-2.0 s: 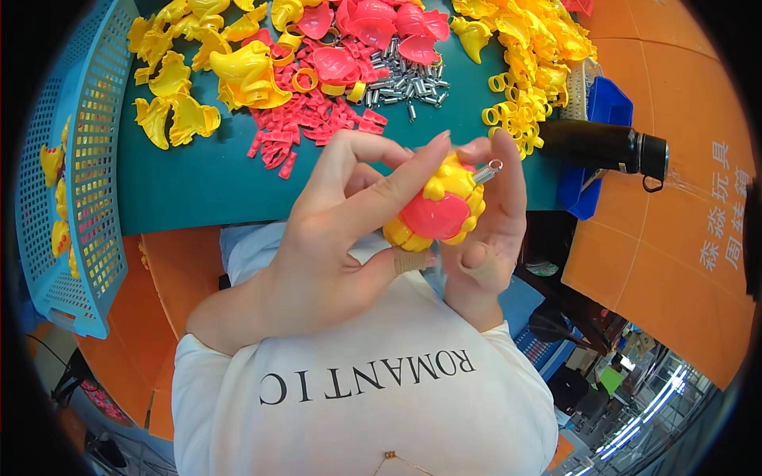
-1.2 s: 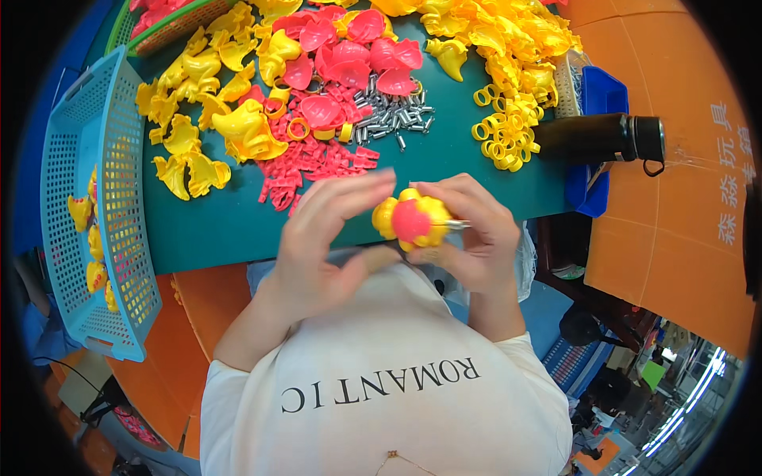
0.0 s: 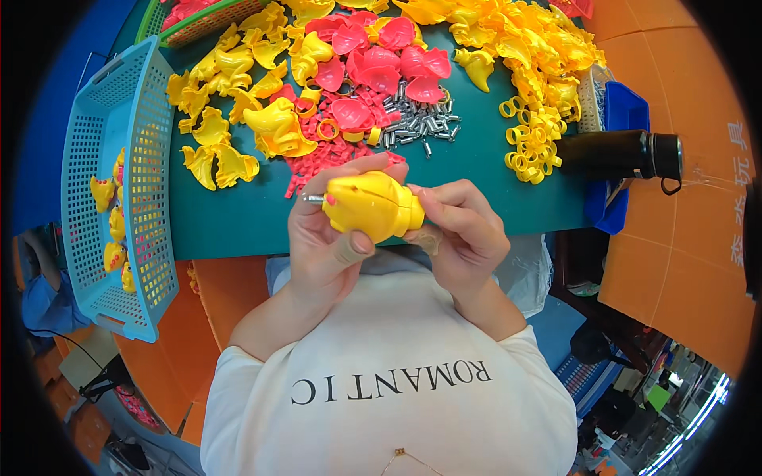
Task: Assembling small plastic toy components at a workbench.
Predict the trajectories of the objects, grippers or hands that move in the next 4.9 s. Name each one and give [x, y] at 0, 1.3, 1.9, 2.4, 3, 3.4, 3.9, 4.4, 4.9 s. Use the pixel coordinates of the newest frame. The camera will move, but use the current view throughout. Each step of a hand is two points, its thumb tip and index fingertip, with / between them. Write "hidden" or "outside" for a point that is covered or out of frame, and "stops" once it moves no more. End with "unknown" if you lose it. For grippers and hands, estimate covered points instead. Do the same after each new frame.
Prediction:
assembled yellow and pink toy: [370, 206] [446, 189] [96, 255] [110, 263] stops
left hand: [363, 248]/[348, 156] [430, 203]/[442, 174] [101, 238]/[66, 255] [351, 240]/[304, 250] [374, 232]/[309, 247] [378, 228]/[317, 245] [383, 226]/[324, 245] [380, 208]/[331, 217] [266, 178]/[243, 175]
right hand: [402, 234]/[415, 200] [451, 200]/[454, 177] [385, 207]/[367, 201] [342, 201]/[321, 190] [368, 190]/[339, 190] [376, 186]/[340, 189] [380, 181]/[348, 182] [388, 160]/[363, 170] [428, 160]/[417, 165]

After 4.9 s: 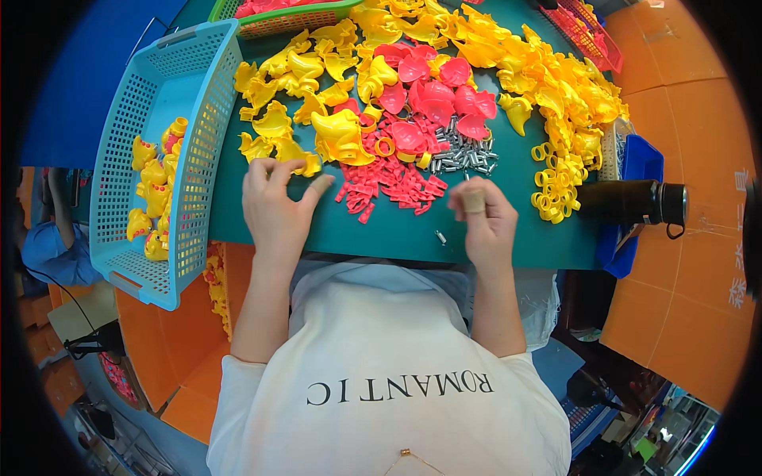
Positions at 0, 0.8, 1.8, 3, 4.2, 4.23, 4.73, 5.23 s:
yellow toy shell half: [296, 157] [271, 168] [419, 262] [359, 246] [401, 232] [401, 232] [395, 229] [379, 224]
small metal pin: [441, 238] [441, 238] [431, 244] [353, 219] [397, 204] [398, 204] [393, 203] [365, 199]
small pink ridged strip: hidden hidden hidden hidden [412, 216] [411, 216] [400, 214] [388, 213]
left hand: [318, 178]/[296, 171] [263, 170]/[255, 167] [426, 252]/[433, 246] [347, 230]/[363, 225] [397, 225]/[403, 208] [397, 226]/[404, 208] [398, 218]/[402, 208] [374, 211]/[377, 205]
right hand: [470, 186]/[458, 191] [464, 227]/[468, 216] [448, 252]/[442, 245] [442, 208]/[445, 196] [423, 225]/[418, 212] [422, 225]/[419, 212] [418, 224]/[414, 216] [408, 162]/[414, 148]

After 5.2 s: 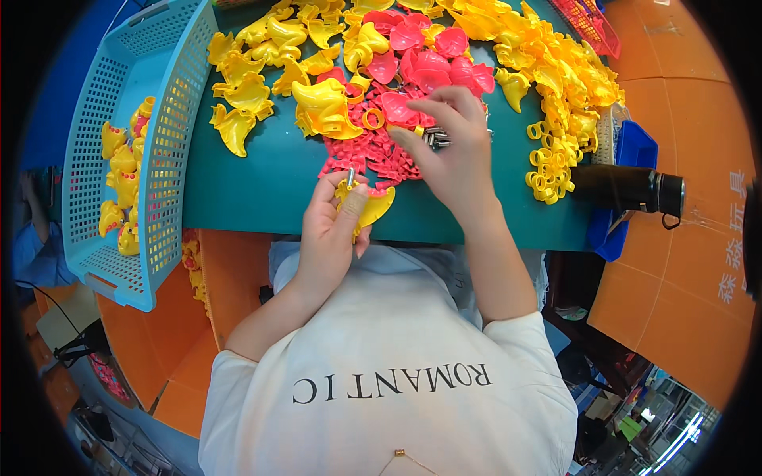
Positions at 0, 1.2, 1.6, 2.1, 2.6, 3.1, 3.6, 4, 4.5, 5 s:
yellow toy shell half: [367, 205] [388, 172] [405, 174] [420, 185] [446, 206] [438, 204] [449, 207] [454, 204] [457, 211] [440, 220]
small metal pin: [351, 177] [380, 136] [399, 145] [411, 155] [432, 170] [421, 173] [431, 176] [433, 171] [440, 173] [447, 180]
small pink ridged strip: [376, 192] hidden hidden [428, 160] [452, 181] [443, 182] [453, 182] [456, 178] [460, 182] hidden
pink curved belly piece: [398, 107] [410, 175] [405, 181] [412, 183] [432, 204] [422, 203] [433, 206] [440, 207] [447, 211] [450, 219]
yellow toy shell half: [513, 88] [513, 88] [513, 88] [513, 88] [504, 81] [510, 152] [532, 156] [510, 214] [493, 217] [469, 222]
left hand: [362, 190]/[364, 183] [351, 151]/[379, 129] [373, 155]/[400, 136] [397, 171]/[411, 150] [419, 191]/[436, 180] [410, 188]/[425, 183] [420, 192]/[440, 188] [429, 198]/[439, 180] [442, 205]/[442, 178] [450, 224]/[446, 177]
right hand: [399, 137]/[406, 121] [431, 172]/[425, 164] [419, 185]/[418, 179] [423, 196]/[427, 186] [501, 89]/[517, 74] [513, 177]/[523, 133] [522, 189]/[537, 142] [483, 264]/[505, 180] [469, 260]/[492, 189] [451, 266]/[473, 204]

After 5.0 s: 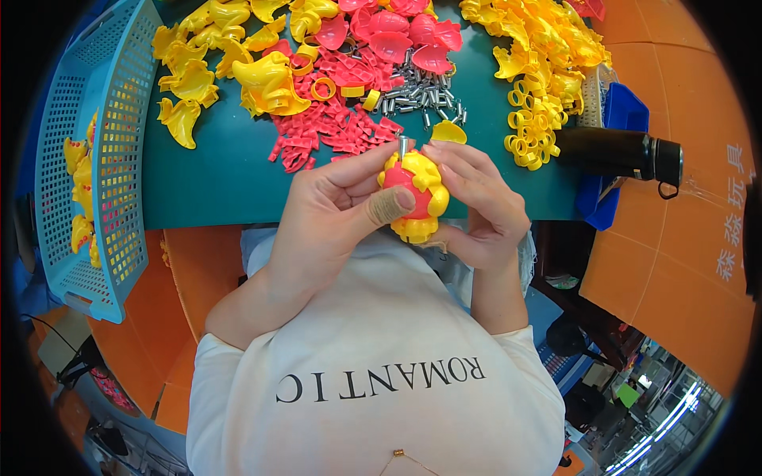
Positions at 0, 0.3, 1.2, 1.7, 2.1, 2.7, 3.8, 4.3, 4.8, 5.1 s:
yellow toy shell half: [399, 194] [400, 201] [429, 234] [440, 216] [380, 173] [375, 174] [401, 179] [462, 164] [459, 190] [458, 188]
small metal pin: [404, 146] [420, 147] [486, 206] [480, 203] [377, 143] [359, 147] [380, 173] [464, 136] [459, 184] [454, 184]
small pink ridged strip: hidden hidden hidden hidden [398, 161] [389, 161] [412, 177] [481, 155] [473, 193] [468, 192]
pink curved belly piece: [407, 193] [417, 202] [433, 225] [444, 203] hidden hidden hidden hidden hidden hidden
yellow toy shell half: [430, 194] [439, 195] [428, 200] [453, 188] [387, 187] [378, 187] [410, 194] [461, 177] [466, 200] [465, 197]
left hand: [408, 198]/[405, 144] [407, 214]/[408, 142] [429, 260]/[436, 164] [422, 236]/[430, 186] [404, 207]/[381, 143] [375, 185]/[376, 144] [403, 216]/[405, 157] [456, 172]/[461, 136] [436, 191]/[474, 176] [439, 198]/[469, 169]
right hand: [418, 246]/[437, 172] [434, 259]/[454, 168] [437, 267]/[457, 174] [438, 231]/[445, 181] [456, 137]/[463, 127] [589, 72]/[590, 61] [437, 190]/[447, 161] [473, 175]/[471, 147] [453, 203]/[473, 174] [452, 204]/[463, 169]

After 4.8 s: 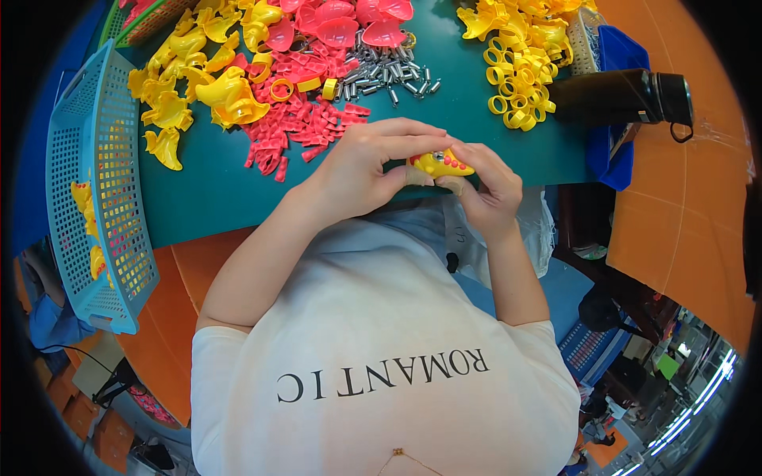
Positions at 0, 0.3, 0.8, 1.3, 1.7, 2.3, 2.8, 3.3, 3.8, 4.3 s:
yellow toy shell half: [441, 163] [440, 161] [424, 171] [447, 160] [374, 185] [97, 248] [97, 258] stops
small metal pin: [438, 156] [433, 157] [426, 169] [484, 138] [424, 161] hidden hidden hidden hidden hidden
pink curved belly piece: hidden hidden hidden [445, 146] [371, 178] hidden hidden hidden hidden hidden
yellow toy shell half: [438, 171] [435, 168] [442, 149] [448, 132] [373, 152] hidden hidden hidden hidden hidden
yellow plastic ring: hidden hidden hidden [416, 158] [332, 197] [96, 261] stops
yellow toy shell half: hidden hidden hidden hidden [225, 99] [225, 99] [237, 89] [208, 111] [174, 141] [217, 183]
left hand: [414, 168]/[450, 144] [419, 175]/[443, 138] [419, 182]/[436, 152] [430, 167]/[428, 114] [377, 224]/[360, 138] [101, 231]/[78, 225] [251, 99]/[225, 70] [229, 114]/[208, 87] [156, 143]/[166, 121] [204, 199]/[208, 158]
right hand: [439, 178]/[452, 143] [437, 179]/[441, 140] [427, 183]/[435, 161] [454, 172]/[459, 142] [383, 208]/[378, 145] [282, 134]/[274, 107] [276, 114]/[270, 92] [254, 125]/[248, 114] [271, 104]/[273, 88] [249, 147]/[257, 112]

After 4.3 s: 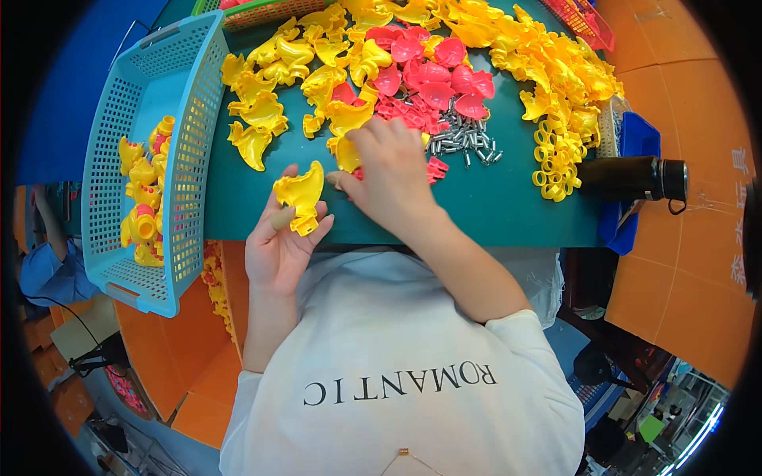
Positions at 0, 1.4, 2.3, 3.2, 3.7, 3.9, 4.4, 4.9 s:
yellow toy shell half: [300, 196] [290, 204] [303, 170] [359, 231] [387, 226] [407, 226] [409, 217] [416, 220]
yellow toy shell half: [345, 151] [347, 119] stops
yellow toy shell half: [323, 86] [323, 86] [305, 119] [316, 155] stops
small pink ridged strip: hidden hidden hidden [404, 190] [429, 210] [440, 219] [420, 203] [429, 209]
left hand: [286, 207]/[293, 171] [297, 203]/[289, 182] [330, 167]/[311, 143] [353, 229]/[360, 209] [384, 223]/[391, 202] [408, 225]/[412, 203] [418, 208]/[415, 203] [417, 203]/[417, 195]
right hand: [338, 173]/[355, 144] [537, 403]/[580, 392] [386, 145]/[390, 125] [402, 211]/[398, 201] [444, 255]/[440, 247] [443, 232]/[446, 217] [431, 216]/[428, 206] [466, 171]/[473, 168]

